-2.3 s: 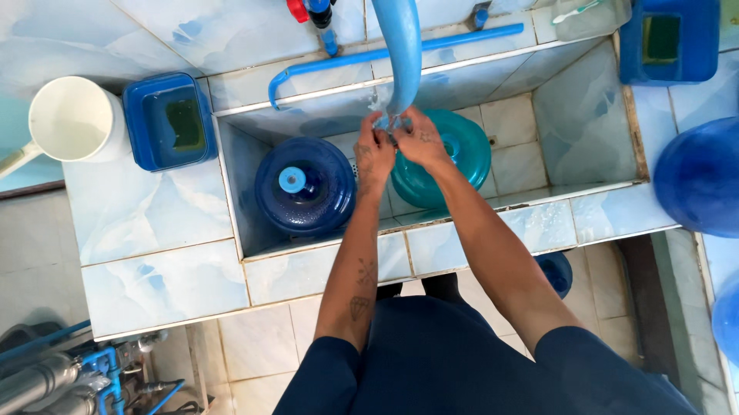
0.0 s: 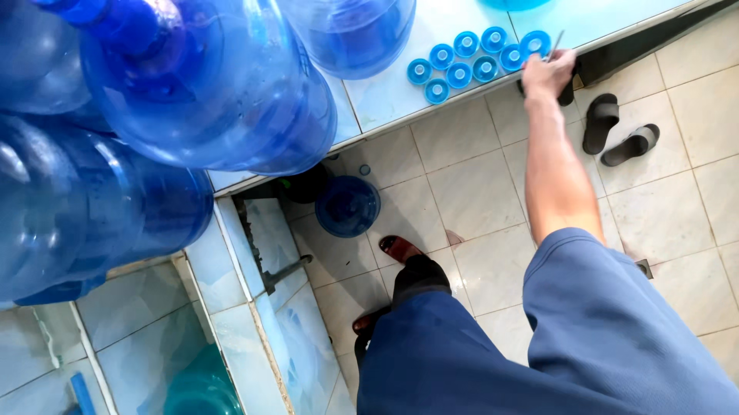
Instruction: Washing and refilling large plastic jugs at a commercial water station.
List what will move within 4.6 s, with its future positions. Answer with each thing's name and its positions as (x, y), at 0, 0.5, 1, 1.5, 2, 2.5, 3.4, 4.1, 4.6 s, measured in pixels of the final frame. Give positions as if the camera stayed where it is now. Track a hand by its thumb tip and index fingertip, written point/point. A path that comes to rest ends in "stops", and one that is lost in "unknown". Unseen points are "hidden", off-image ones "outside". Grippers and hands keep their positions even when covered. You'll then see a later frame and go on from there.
light blue jug cap: (536, 45) (523, 32) (523, 32) hidden hidden hidden hidden hidden hidden
thin metal prying tool: (557, 45) (565, 46) (422, 196) (239, 404) outside outside outside outside outside
right hand: (534, 58)/(546, 53) (547, 57)/(550, 57) (423, 185)/(423, 188) (249, 403)/(248, 408) outside outside outside outside outside

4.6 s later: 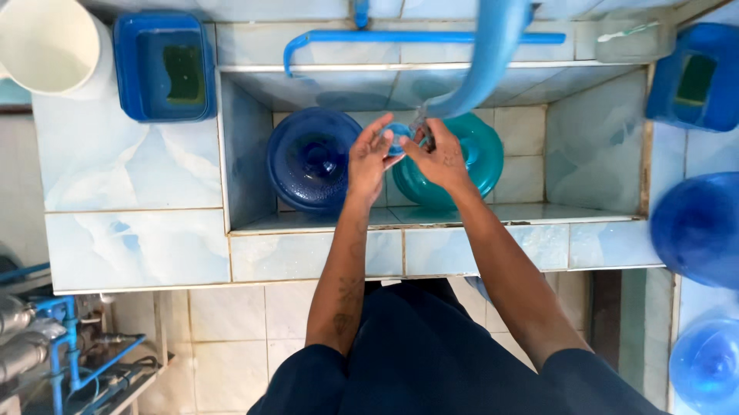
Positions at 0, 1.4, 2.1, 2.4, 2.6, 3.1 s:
light blue jug cap: (396, 138) (401, 113) (399, 111) (400, 101) (421, 112) (475, 163)
thin metal prying tool: (423, 136) hidden hidden hidden hidden (456, 172)
left hand: (390, 131)/(390, 120) (396, 116)/(394, 99) (390, 109)/(393, 94) (390, 109)/(394, 88) (405, 109)/(412, 99) (409, 134)/(402, 120)
right hand: (398, 145)/(415, 137) (412, 124)/(417, 123) (413, 114)/(414, 109) (415, 115)/(421, 109) (426, 123)/(436, 105) (470, 176)/(471, 157)

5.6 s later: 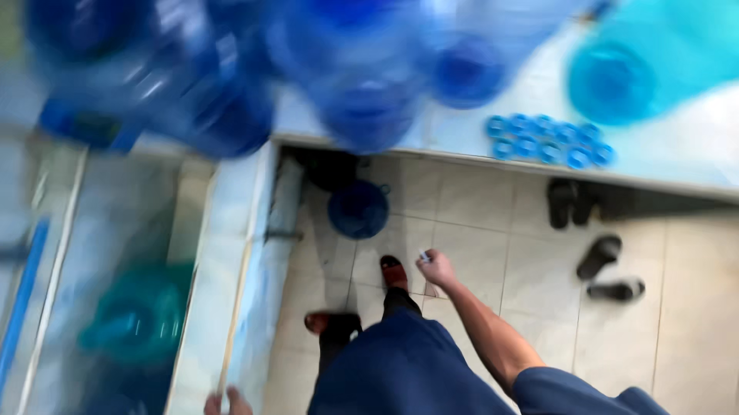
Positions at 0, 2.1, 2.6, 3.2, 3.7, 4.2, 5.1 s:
bent blue pipe: (21, 305) (21, 305) (21, 305) (21, 305) (21, 305) (21, 305) (80, 262)
yellow-green sponge: hidden (106, 105) (97, 108) (84, 315) (111, 302) (103, 312) (106, 309)
thin metal prying tool: (425, 256) (219, 217) stops
right hand: (422, 256)/(425, 253) (93, 118)/(81, 88) (69, 112)/(77, 113) (77, 322)/(42, 326) (100, 307)/(80, 323) (80, 341)/(63, 340) (74, 278)/(65, 272)

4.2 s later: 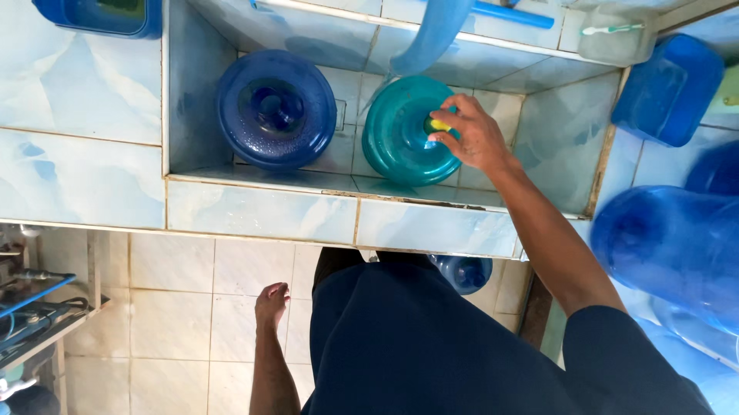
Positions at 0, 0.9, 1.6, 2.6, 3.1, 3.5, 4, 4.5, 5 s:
teal water jug: (413, 130) (413, 130) (415, 122) (459, 150) (454, 154) (448, 163) (449, 158) (447, 160) (443, 163)
bent blue pipe: (491, 10) (469, 51) (473, 215) (467, 268) (453, 312) (437, 329) (437, 329) (447, 285) (441, 295)
yellow-green sponge: (439, 123) (439, 122) (439, 124) (444, 169) (447, 202) (442, 185) (453, 181) (454, 159) (455, 162)
left hand: (286, 282)/(280, 282) (342, 189)/(352, 190) (435, 104)/(446, 125) (483, 270)/(482, 260) (474, 273)/(469, 272) (457, 283)/(452, 283) (455, 288)/(451, 289) stops
right hand: (431, 134)/(433, 116) (487, 101)/(492, 86) (470, 296)/(483, 281) (473, 333)/(479, 314) (447, 365)/(447, 342) (423, 381)/(426, 357) (418, 384)/(421, 358) (425, 341)/(417, 327) (422, 359)/(420, 333)

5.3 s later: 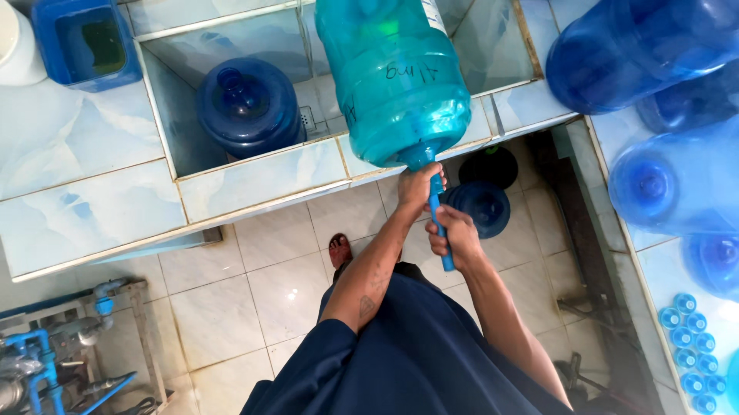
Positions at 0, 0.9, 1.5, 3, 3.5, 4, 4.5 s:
teal water jug: (393, 75) (391, 74) (389, 71) (392, 69) stops
bent blue pipe: (425, 141) (421, 140) (437, 177) (424, 143) (415, 139) (424, 142) (414, 142)
yellow-green sponge: (382, 28) (394, 41) (377, 35) (389, 19) (373, 28) (386, 25) (357, 24)
left hand: (446, 167)/(446, 173) (451, 174)/(441, 173) (452, 170)/(448, 172) (455, 179)/(443, 178) (437, 168)/(430, 175) (439, 172)/(431, 176) (433, 185)/(426, 188)
right hand: (437, 211)/(426, 207) (429, 209)/(425, 201) (448, 239)/(447, 226) (434, 217)/(434, 203) (423, 211)/(424, 199) (425, 215)/(424, 202) (422, 223)/(424, 211)

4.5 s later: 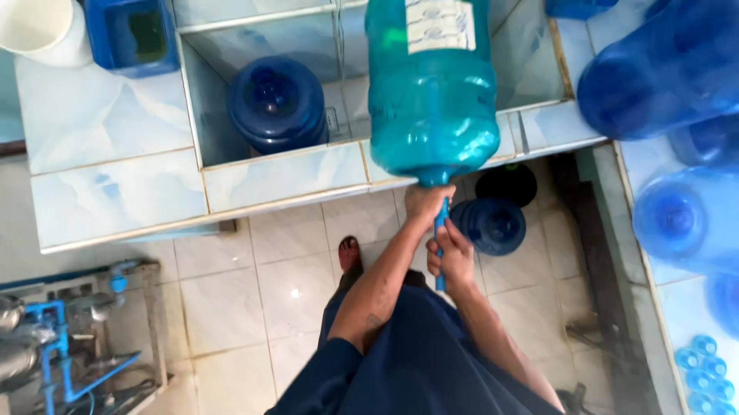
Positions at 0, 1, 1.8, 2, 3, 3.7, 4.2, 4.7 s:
teal water jug: (431, 81) (420, 84) (423, 85) (426, 87) (418, 86) (401, 85) (403, 87) (410, 87)
bent blue pipe: (440, 156) (436, 162) (441, 162) (439, 162) (428, 171) (440, 193) (426, 156) (427, 146)
yellow-green sponge: (395, 37) (369, 51) (423, 38) (421, 38) (405, 35) (433, 49) (379, 39) (379, 36)
left hand: (455, 200)/(448, 202) (467, 192)/(465, 195) (462, 192)/(453, 195) (467, 195)/(455, 199) (449, 198)/(445, 202) (450, 182)/(446, 181) (458, 179)/(452, 178) (461, 180)/(449, 182)
right hand: (441, 237)/(443, 225) (452, 235)/(451, 219) (440, 233)/(438, 223) (439, 235)/(434, 227) (435, 248)/(432, 235) (459, 252)/(445, 260) (450, 252)/(454, 229) (456, 244)/(457, 220)

